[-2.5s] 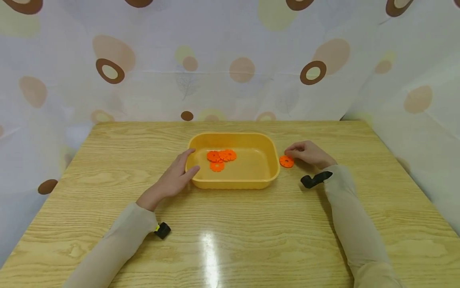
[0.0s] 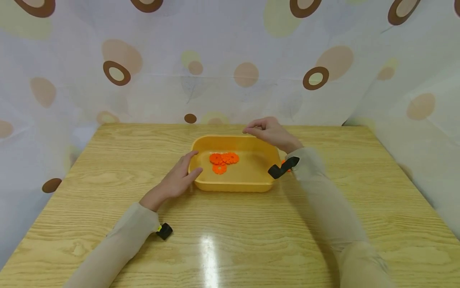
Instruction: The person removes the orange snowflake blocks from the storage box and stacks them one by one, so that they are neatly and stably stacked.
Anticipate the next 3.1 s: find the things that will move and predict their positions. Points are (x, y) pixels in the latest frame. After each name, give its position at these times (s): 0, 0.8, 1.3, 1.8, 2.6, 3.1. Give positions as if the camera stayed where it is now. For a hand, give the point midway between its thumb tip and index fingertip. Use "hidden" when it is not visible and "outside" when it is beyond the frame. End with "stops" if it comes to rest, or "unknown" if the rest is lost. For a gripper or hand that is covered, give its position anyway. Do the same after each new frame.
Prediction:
right hand: (249, 132) (236, 145) (236, 149) (235, 153) (237, 155) (237, 157)

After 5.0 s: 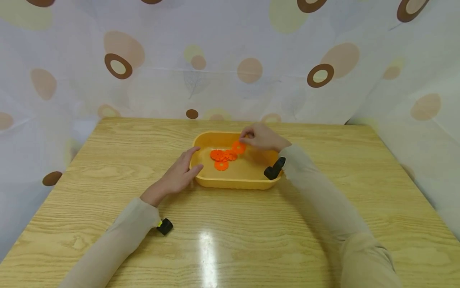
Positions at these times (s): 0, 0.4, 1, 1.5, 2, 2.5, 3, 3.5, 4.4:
orange snowflake block: (239, 147) (246, 137) (259, 136) (275, 140) (292, 150) (290, 159) stops
right hand: (244, 142) (253, 132) (269, 133) (288, 137) (302, 147) (296, 154) stops

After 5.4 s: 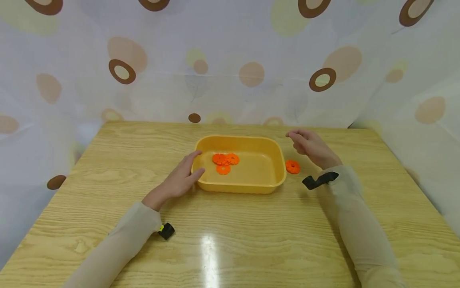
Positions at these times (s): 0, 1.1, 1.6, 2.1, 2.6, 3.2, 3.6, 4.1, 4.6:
right hand: (291, 136) (260, 124) (252, 130) (245, 137) (242, 150) (239, 156) (239, 159) stops

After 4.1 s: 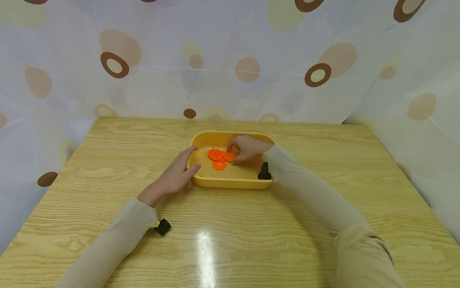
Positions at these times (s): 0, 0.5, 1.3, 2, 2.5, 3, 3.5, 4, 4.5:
orange snowflake block: (229, 157) (230, 157) (230, 155) (232, 147) (231, 147) (233, 143) (245, 139) (263, 138) (282, 139)
right hand: (235, 157) (235, 157) (236, 156) (235, 150) (235, 149) (237, 146) (247, 141) (264, 140) (282, 142)

